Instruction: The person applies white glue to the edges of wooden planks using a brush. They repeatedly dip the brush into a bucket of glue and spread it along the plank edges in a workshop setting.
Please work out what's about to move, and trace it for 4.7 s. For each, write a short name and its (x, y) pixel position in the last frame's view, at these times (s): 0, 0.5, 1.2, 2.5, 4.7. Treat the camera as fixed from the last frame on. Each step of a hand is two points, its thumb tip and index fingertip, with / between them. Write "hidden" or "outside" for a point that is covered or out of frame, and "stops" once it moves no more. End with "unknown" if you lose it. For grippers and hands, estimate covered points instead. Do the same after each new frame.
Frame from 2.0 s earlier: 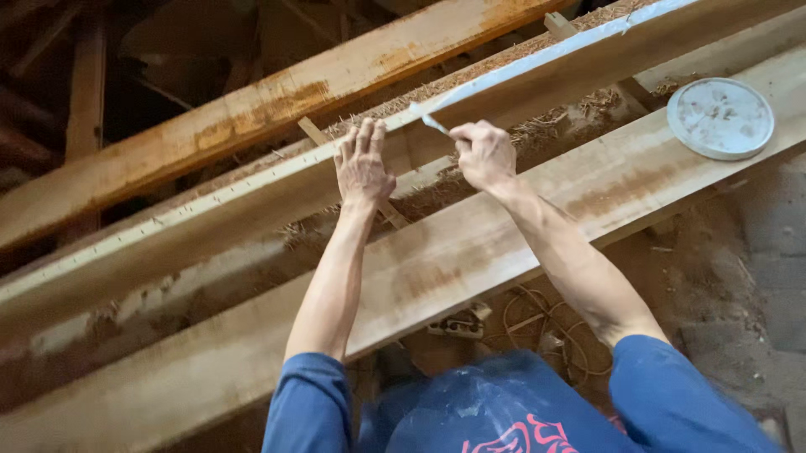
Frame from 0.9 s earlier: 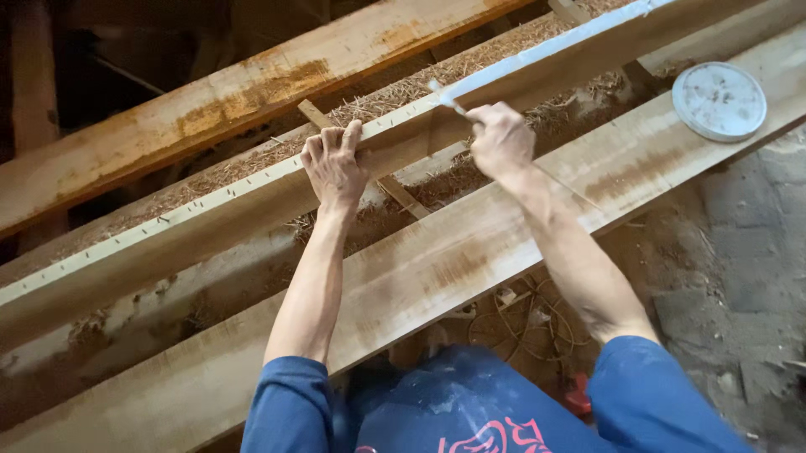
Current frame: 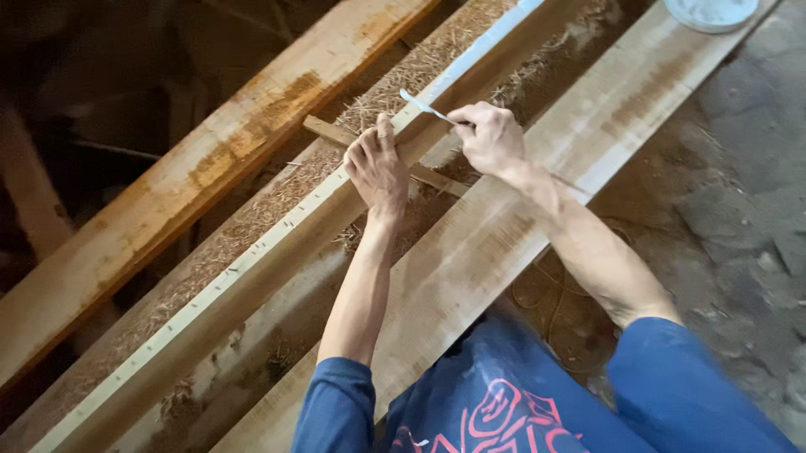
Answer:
thin wooden glue stick (brush): (481, 136) (577, 98) (534, 80) (488, 120) hidden
left hand: (385, 149)/(382, 117) (384, 154)/(380, 121) (394, 148)/(385, 121) (393, 163)/(380, 135) (409, 157)/(386, 124)
right hand: (463, 123)/(457, 115) (543, 71)/(539, 65) (525, 71)/(517, 60) (483, 124)/(476, 114) unknown

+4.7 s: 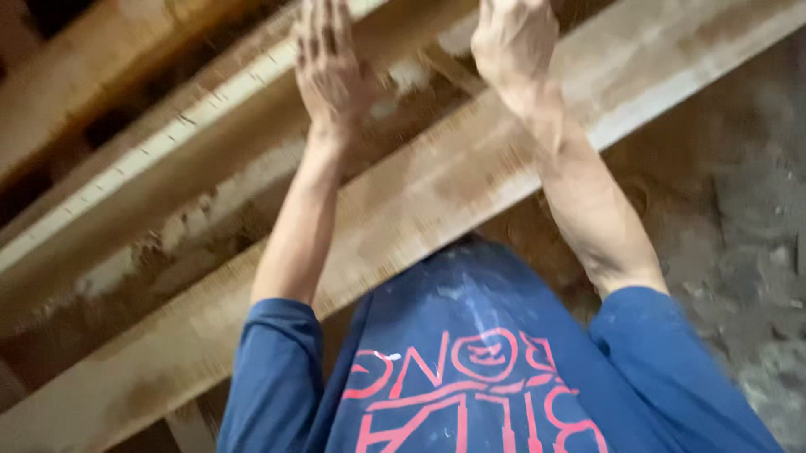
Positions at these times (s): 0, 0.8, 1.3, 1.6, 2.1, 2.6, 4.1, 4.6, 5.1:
thin wooden glue stick (brush): hidden (559, 2) (501, 11) (543, 22) outside outside outside (475, 31) (441, 68)
left hand: (361, 58)/(329, 3) (360, 70)/(337, 9) (358, 68)/(335, 8) (360, 67)/(333, 4) (371, 61)/(340, 8) (373, 68)/(352, 11) (378, 74)/(356, 29) (363, 90)/(339, 49) (359, 128)/(319, 98)

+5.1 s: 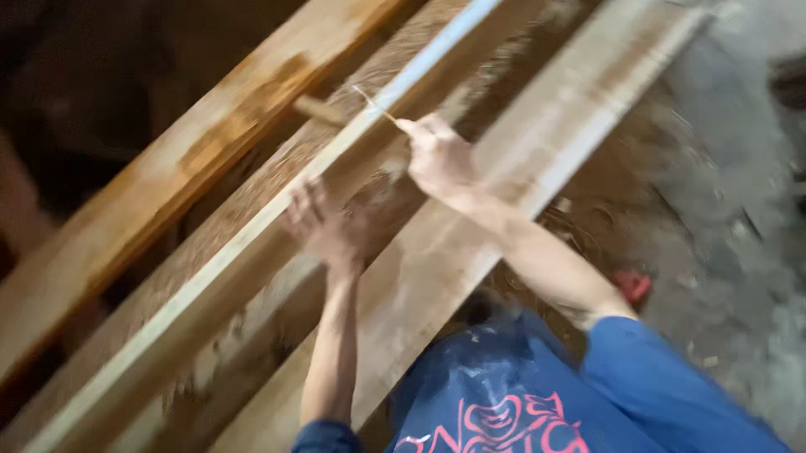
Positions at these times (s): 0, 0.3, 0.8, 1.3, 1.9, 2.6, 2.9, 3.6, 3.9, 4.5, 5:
thin wooden glue stick (brush): (409, 131) (463, 183) (739, 178) outside outside outside outside outside outside outside (573, 17)
left hand: (351, 195)/(315, 175) (385, 231)/(365, 218) (680, 191)/(665, 196) outside outside outside outside outside outside (805, 96)/(776, 103) (714, 232)/(691, 244)
right hand: (418, 149)/(395, 132) (464, 193)/(456, 177) (742, 190)/(732, 177) outside outside outside outside outside outside outside outside/(555, 6)

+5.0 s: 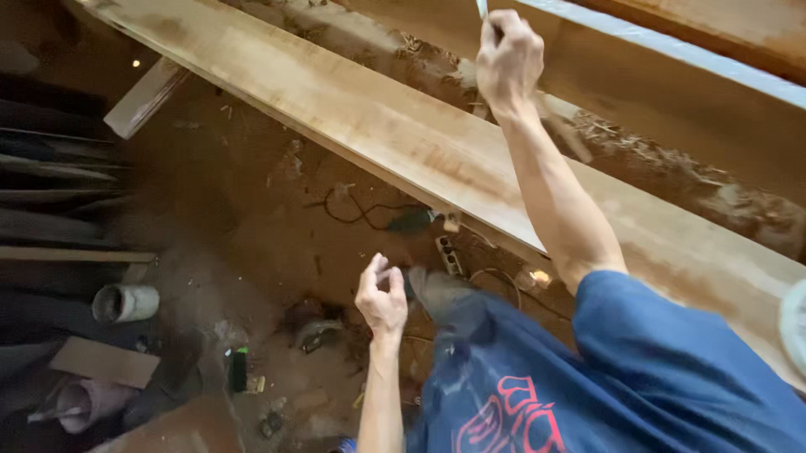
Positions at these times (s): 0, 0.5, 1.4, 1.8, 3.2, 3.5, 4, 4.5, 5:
thin wooden glue stick (brush): (494, 50) (494, 85) (425, 110) (409, 89) (339, 87) (346, 84) (342, 164) (344, 180) (502, 79)
left hand: (395, 269)/(379, 254) (319, 148)/(316, 132) (322, 19)/outside (325, 33)/(330, 19) (338, 41)/(350, 43) (339, 40)/(348, 40) outside outside outside
right hand: (491, 22)/(488, 25) (466, 23)/(473, 18) (423, 60)/(428, 61) (404, 38)/(410, 36) (344, 54)/(342, 65) (349, 65)/(348, 76) (363, 118)/(365, 120) (357, 153)/(363, 154) (500, 64)/(513, 52)

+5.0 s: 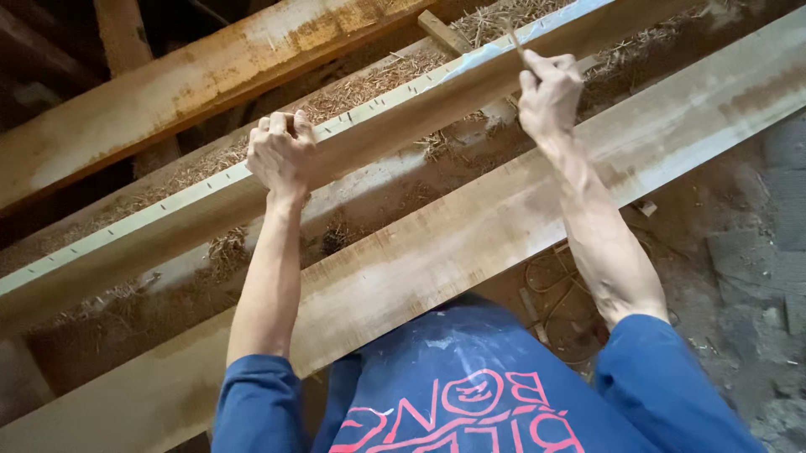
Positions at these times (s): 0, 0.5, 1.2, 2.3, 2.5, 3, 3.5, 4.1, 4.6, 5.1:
thin wooden glue stick (brush): (535, 78) (505, 86) (535, 62) (506, 96) (561, 57) (561, 92) (506, 88) (449, 125) (514, 108) (428, 128)
right hand: (523, 69)/(526, 51) (493, 88)/(491, 72) (524, 55)/(516, 41) (499, 78)/(491, 66) (544, 50)/(540, 36) (552, 56)/(543, 43) (489, 85)/(486, 70) (436, 118)/(430, 102) (492, 93)/(488, 80) (414, 114)/(407, 105)

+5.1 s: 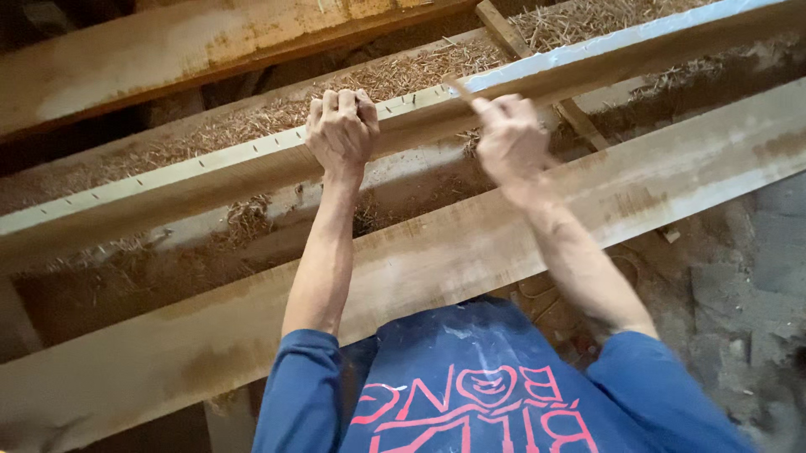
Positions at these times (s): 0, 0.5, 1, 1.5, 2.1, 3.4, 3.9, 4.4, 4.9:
thin wooden glue stick (brush): (501, 128) (605, 87) (654, 75) (682, 77) (599, 127) (590, 65) (658, 151) (565, 307) (708, 414)
left hand: (355, 94)/(351, 103) (366, 88)/(362, 99) (370, 95)/(361, 102) (368, 93)/(360, 103) (371, 87)/(363, 95) (363, 94)/(358, 99) (327, 124)/(327, 132) (450, 308)/(451, 301) (675, 379)/(671, 369)
right hand: (490, 110)/(482, 98) (608, 66)/(602, 52) (647, 60)/(655, 44) (674, 64)/(675, 52) (602, 103)/(597, 88) (555, 56)/(540, 49) (654, 135)/(652, 122) (566, 308)/(566, 291) (711, 413)/(711, 393)

